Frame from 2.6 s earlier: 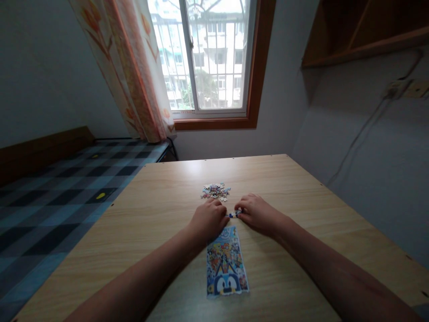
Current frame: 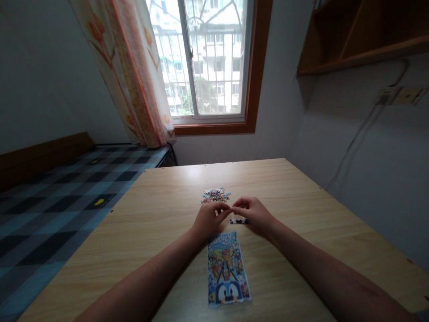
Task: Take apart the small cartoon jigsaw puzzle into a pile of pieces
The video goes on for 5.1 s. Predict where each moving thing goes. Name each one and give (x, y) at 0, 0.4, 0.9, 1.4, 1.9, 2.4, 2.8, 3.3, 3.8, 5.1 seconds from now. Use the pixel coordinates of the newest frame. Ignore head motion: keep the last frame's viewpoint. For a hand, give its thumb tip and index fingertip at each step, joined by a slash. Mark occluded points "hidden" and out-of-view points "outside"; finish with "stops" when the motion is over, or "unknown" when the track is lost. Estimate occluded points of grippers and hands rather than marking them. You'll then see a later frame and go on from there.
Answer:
strip of joined jigsaw pieces: (239, 221) (239, 221) (239, 221) (241, 221) (239, 222) (237, 218) (230, 214) hidden hidden hidden
small jigsaw end piece: (250, 221) (250, 221) (250, 221) (249, 220) (246, 221) (242, 217) (240, 212) (234, 206) hidden hidden
left hand: (230, 211)/(231, 213) (212, 196)/(213, 197) (207, 194)/(209, 193) (231, 219)/(231, 216) (231, 223)/(231, 222) (228, 219)/(232, 221) (225, 214)/(228, 216) (206, 192)/(208, 189) (202, 190)/(203, 188) (214, 202)/(212, 191)
right hand: (230, 211)/(232, 211) (239, 203)/(235, 201) (246, 206)/(241, 207) (252, 223)/(249, 224) (249, 221)/(245, 223) (242, 218)/(241, 219) (243, 212)/(242, 213) (236, 207)/(237, 208) (229, 202)/(227, 202) (226, 192)/(222, 191)

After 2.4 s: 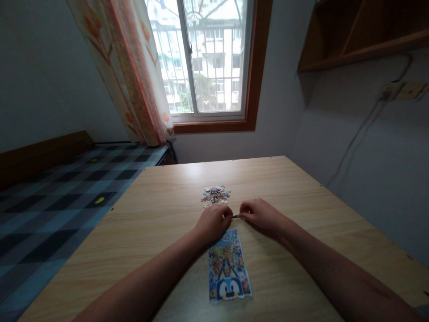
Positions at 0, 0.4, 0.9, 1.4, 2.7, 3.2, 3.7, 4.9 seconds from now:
pile of loose jigsaw pieces: (217, 195) (217, 195) (217, 195) (213, 197) (216, 193) (221, 194) (226, 193) (202, 198)
small jigsaw end piece: (242, 215) (240, 210) (234, 204) hidden hidden hidden hidden hidden
left hand: (228, 217)/(232, 218) (225, 211)/(228, 213) (206, 190)/(208, 187) (202, 188)/(203, 186) (214, 200)/(212, 188) (225, 203)/(218, 185) (228, 196)/(228, 190) (189, 193)/(191, 186)
right hand: (242, 216)/(241, 217) (243, 209)/(242, 211) (236, 204)/(237, 206) (229, 200)/(227, 200) (226, 190)/(222, 189) (236, 187)/(233, 181) (236, 186)/(231, 182) (202, 210)/(199, 186)

